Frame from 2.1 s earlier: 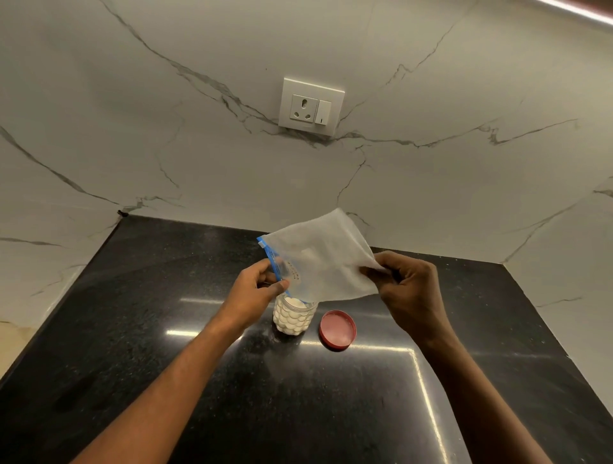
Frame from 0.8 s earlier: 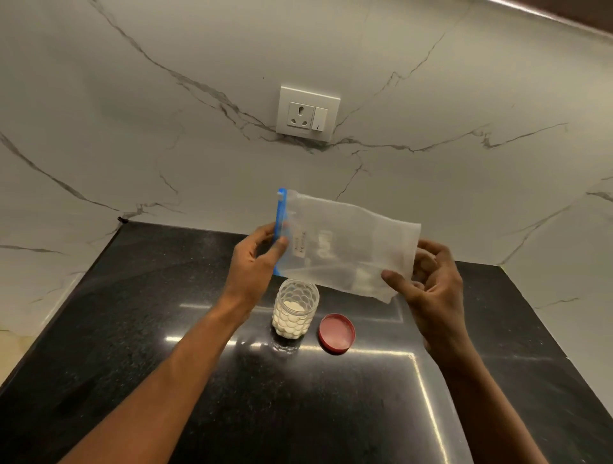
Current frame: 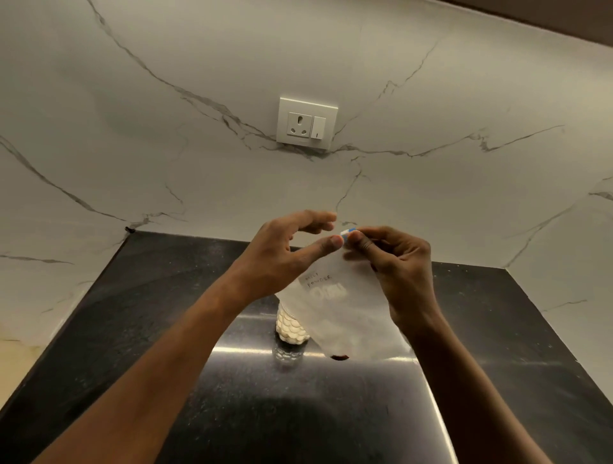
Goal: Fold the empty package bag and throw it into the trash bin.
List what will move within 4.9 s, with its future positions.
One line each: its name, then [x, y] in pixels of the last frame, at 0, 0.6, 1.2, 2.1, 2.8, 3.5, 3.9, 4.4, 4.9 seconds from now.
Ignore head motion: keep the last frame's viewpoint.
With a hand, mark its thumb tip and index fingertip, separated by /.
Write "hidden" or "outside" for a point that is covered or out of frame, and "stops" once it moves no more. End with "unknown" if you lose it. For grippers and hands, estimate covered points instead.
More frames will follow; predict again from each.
clear zip bag with blue seal: [340, 298] [353, 292] [353, 278] [324, 268] [316, 268] [297, 285] [289, 280] [306, 295] [314, 286]
left hand: [335, 242]/[334, 215] [319, 250]/[325, 249] [297, 263]/[296, 234] [273, 281]/[292, 264] [291, 261]/[294, 256] [298, 269]/[305, 271] [307, 271]/[309, 271] [307, 286]/[313, 273] [288, 303]/[313, 273]
right hand: [354, 236]/[350, 232] [382, 228]/[377, 231] [403, 221]/[397, 225] [364, 289]/[358, 280] [343, 292]/[338, 272] [299, 286]/[310, 255] [302, 294]/[301, 264] [320, 296]/[317, 273] [333, 294]/[321, 284]

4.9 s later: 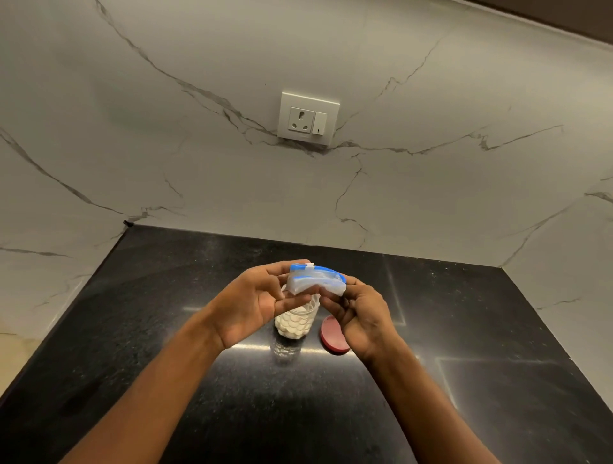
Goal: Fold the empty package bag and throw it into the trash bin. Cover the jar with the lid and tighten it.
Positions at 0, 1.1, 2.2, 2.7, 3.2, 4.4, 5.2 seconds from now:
clear zip bag with blue seal: [315, 279] [199, 344] outside outside outside hidden hidden
clear textured jar: [295, 317] [295, 317] [295, 317] [295, 317] [295, 317] [295, 317] [304, 307]
red round lid: [333, 336] [333, 336] [333, 336] [333, 336] [333, 336] [333, 336] [339, 284]
left hand: [289, 296]/[313, 267] [187, 318]/[183, 324] outside outside outside [282, 334]/[268, 291] [315, 329]/[290, 295]
right hand: [333, 289]/[321, 279] [214, 344]/[210, 348] outside outside outside [324, 350]/[323, 338] [334, 274]/[345, 264]

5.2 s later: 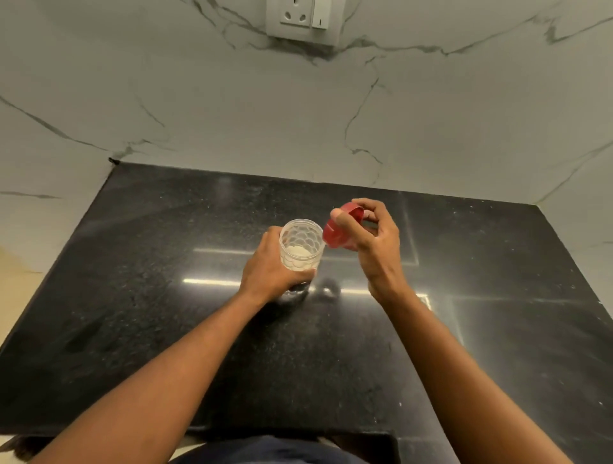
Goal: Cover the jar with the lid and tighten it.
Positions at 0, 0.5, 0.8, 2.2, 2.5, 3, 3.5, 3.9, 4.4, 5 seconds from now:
clear textured jar: [300, 252] [292, 259] [292, 262] [298, 264] [294, 265] [298, 263] [296, 264] [294, 264] [288, 264] [294, 267]
red round lid: [343, 225] [304, 238] [298, 237] [296, 241] [297, 242] [296, 238] [294, 235] [294, 242] [292, 242] [294, 234]
right hand: [338, 213]/[352, 201] [291, 263]/[313, 253] [287, 258]/[291, 216] [294, 214]/[325, 234] [307, 260]/[277, 222] [282, 225]/[317, 228] [273, 240]/[312, 229] [293, 259]/[278, 219] [285, 260]/[281, 215] [271, 246]/[314, 230]

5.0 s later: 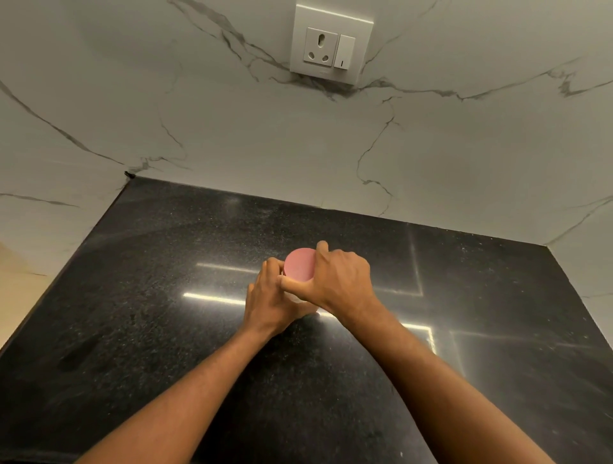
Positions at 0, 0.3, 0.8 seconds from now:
clear textured jar: [298, 297] [301, 291] [287, 236]
red round lid: [302, 265] [307, 271] [291, 213]
left hand: [325, 307]/[288, 269] [308, 310]/[288, 265] [282, 252]/[278, 212]
right hand: [278, 275]/[322, 261] [289, 305]/[332, 255] [276, 241]/[305, 214]

